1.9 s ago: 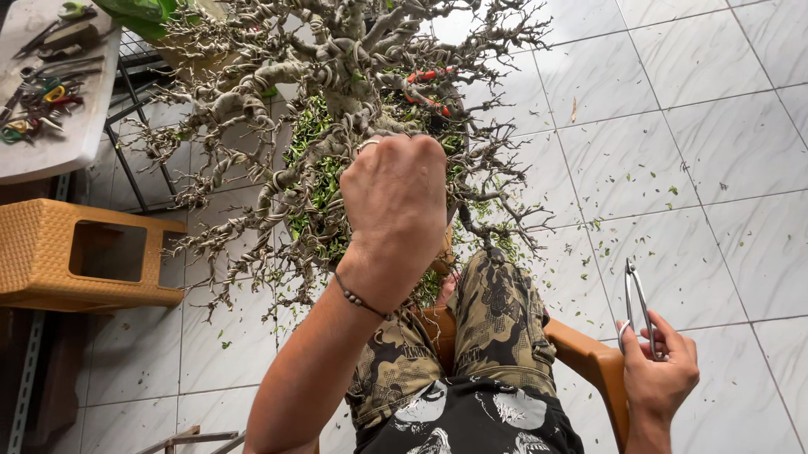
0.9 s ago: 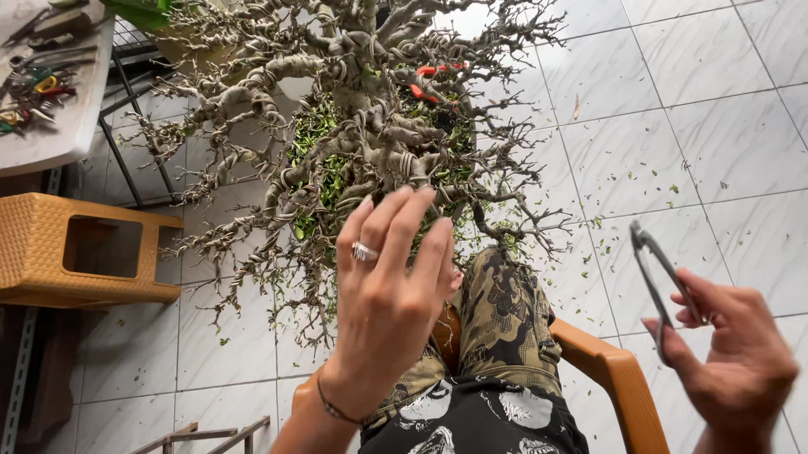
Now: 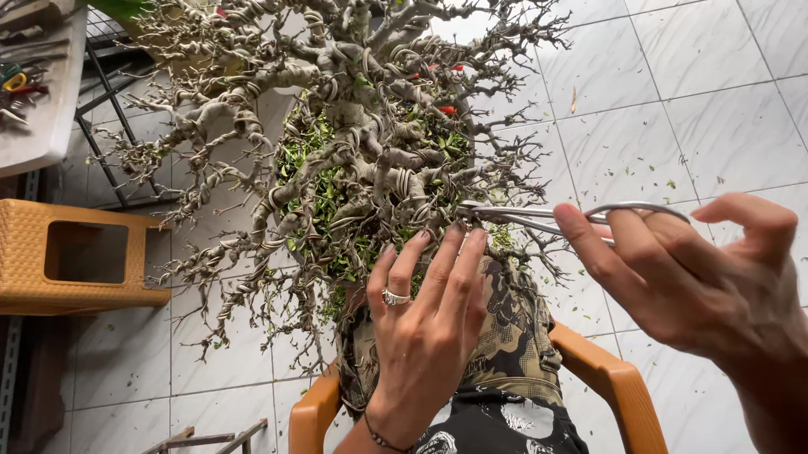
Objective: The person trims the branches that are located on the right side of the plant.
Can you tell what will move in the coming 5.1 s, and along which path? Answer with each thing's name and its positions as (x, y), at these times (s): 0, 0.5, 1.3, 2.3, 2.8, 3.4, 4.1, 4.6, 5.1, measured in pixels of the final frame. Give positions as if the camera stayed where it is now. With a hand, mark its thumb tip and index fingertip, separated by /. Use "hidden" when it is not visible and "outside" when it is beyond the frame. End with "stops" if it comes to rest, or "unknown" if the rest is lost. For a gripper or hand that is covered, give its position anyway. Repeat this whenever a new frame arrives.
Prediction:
steel bonsai cutters: (549, 219) (547, 224) (561, 224) (637, 221) (593, 271) (555, 262) (581, 277) (582, 281) (587, 289)
left hand: (485, 275)/(479, 232) (477, 273)/(478, 236) (466, 281)/(479, 241) (481, 248)/(456, 227) (489, 244)/(469, 239) (471, 240)/(468, 238) (484, 240)/(459, 214) (496, 237)/(469, 199) (473, 229)/(469, 232)
right hand: (585, 209)/(558, 209) (579, 219)/(557, 214) (601, 222)/(568, 209) (677, 233)/(705, 211) (611, 285)/(627, 268) (583, 270)/(585, 260) (587, 291)/(621, 277) (597, 302)/(626, 284) (598, 315)/(629, 297)

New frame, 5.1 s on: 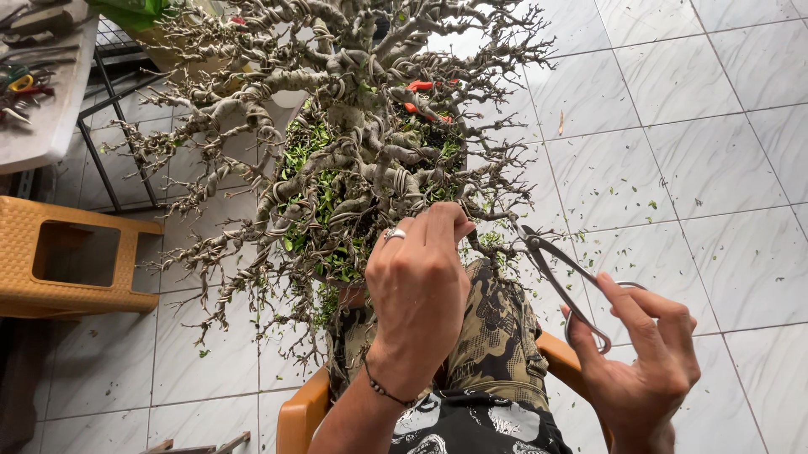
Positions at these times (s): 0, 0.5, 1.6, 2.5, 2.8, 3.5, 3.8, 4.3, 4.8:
steel bonsai cutters: (568, 277) (504, 269) (495, 265) (489, 276) (501, 277) (485, 265) (487, 269) (489, 259) (495, 284)
left hand: (465, 217)/(461, 219) (455, 272)/(477, 231) (456, 277)/(478, 228) (445, 278)/(477, 232) (459, 278)/(478, 233) (451, 282)/(467, 232) (447, 281)/(466, 235) (443, 285)/(467, 231) (458, 279)/(485, 241)
right hand: (578, 302)/(606, 282) (516, 301)/(479, 280) (500, 287)/(488, 278) (489, 303)/(486, 288) (512, 299)/(479, 286) (482, 290)/(478, 269) (481, 290)/(475, 264) (485, 283)/(482, 260) (496, 326)/(500, 286)

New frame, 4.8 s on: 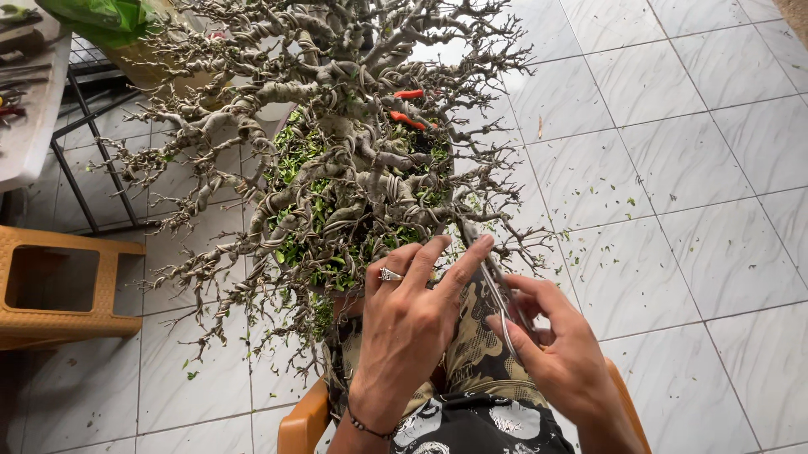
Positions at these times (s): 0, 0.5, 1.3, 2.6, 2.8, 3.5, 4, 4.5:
steel bonsai cutters: (492, 282) (506, 263) (492, 261) (513, 244) (527, 237) (553, 203) (592, 200) (609, 218)
left hand: (458, 278)/(484, 238) (456, 278)/(486, 237) (458, 276)/(477, 234) (440, 288)/(449, 227) (442, 289)/(458, 228) (416, 259)/(409, 228) (434, 213)/(425, 184) (434, 209)/(432, 178)
right hand: (496, 323)/(498, 284) (500, 308)/(515, 266) (503, 287)/(489, 275) (512, 292)/(519, 220) (535, 296)/(554, 222) (575, 217)/(562, 184) (592, 214)/(609, 176) (609, 232)/(627, 195)

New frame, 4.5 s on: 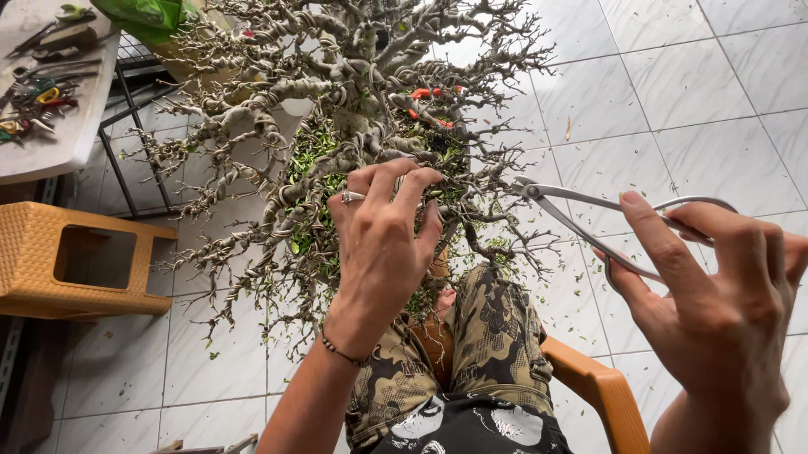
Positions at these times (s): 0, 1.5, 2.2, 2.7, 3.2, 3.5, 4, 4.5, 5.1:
steel bonsai cutters: (612, 223) (482, 163) (451, 187) (502, 193) (470, 128) (464, 127) (475, 132) (503, 99) (524, 144)
left hand: (435, 207)/(434, 175) (438, 202)/(428, 183) (433, 213)/(428, 182) (441, 206)/(432, 180) (439, 209)/(422, 165) (435, 213)/(426, 160) (429, 211)/(423, 165) (426, 209)/(418, 185) (410, 215)/(443, 185)
right hand: (613, 238)/(630, 200) (492, 210)/(510, 177) (511, 182)/(543, 161) (540, 228)/(567, 177) (535, 96)/(504, 106) (511, 100)/(484, 95) (528, 114)/(501, 125) (539, 47)/(522, 48) (554, 99)/(536, 118)

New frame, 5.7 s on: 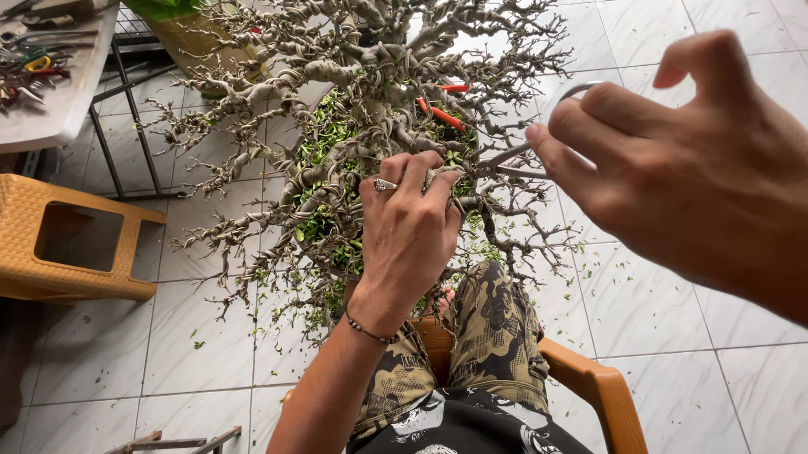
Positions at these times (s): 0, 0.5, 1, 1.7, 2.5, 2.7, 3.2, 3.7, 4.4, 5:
steel bonsai cutters: (530, 155) (531, 134) (544, 142) (548, 159) (556, 217) (538, 199) (538, 195) (536, 189) (516, 216) (533, 212)
left hand: (449, 209)/(450, 174) (449, 209)/(448, 180) (445, 205)/(451, 157) (451, 209)/(451, 158) (446, 205)/(452, 163) (429, 237)/(434, 204) (364, 396)/(354, 384) (385, 373)/(388, 371) stops
right hand: (603, 121)/(547, 119) (571, 86)/(533, 113) (574, 124)/(549, 128) (572, 148)/(555, 151) (561, 249)/(568, 206) (539, 233)/(552, 187) (540, 225)/(553, 177) (543, 214)/(561, 174) (510, 235)/(536, 211) (548, 237)/(557, 223)

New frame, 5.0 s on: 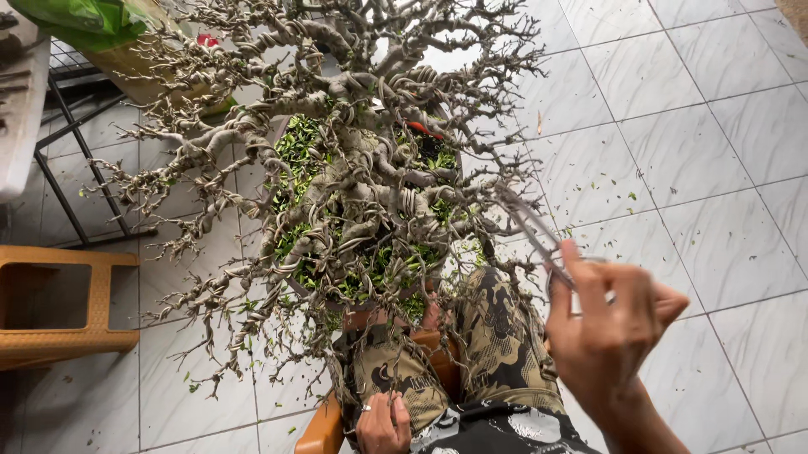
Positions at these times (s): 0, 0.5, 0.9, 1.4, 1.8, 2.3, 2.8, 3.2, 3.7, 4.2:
steel bonsai cutters: (540, 237) (541, 240) (539, 240) (535, 239) (535, 238) (549, 248) (557, 247) (561, 248) stops
right hand: (559, 260)/(569, 247) (531, 265)/(564, 230) (528, 265)/(562, 226) (528, 264)/(561, 226) (527, 263)/(562, 228) (557, 291)/(571, 243) (572, 278)/(566, 240) (571, 278)/(567, 238) (570, 274)/(564, 241) (566, 284)/(587, 240)

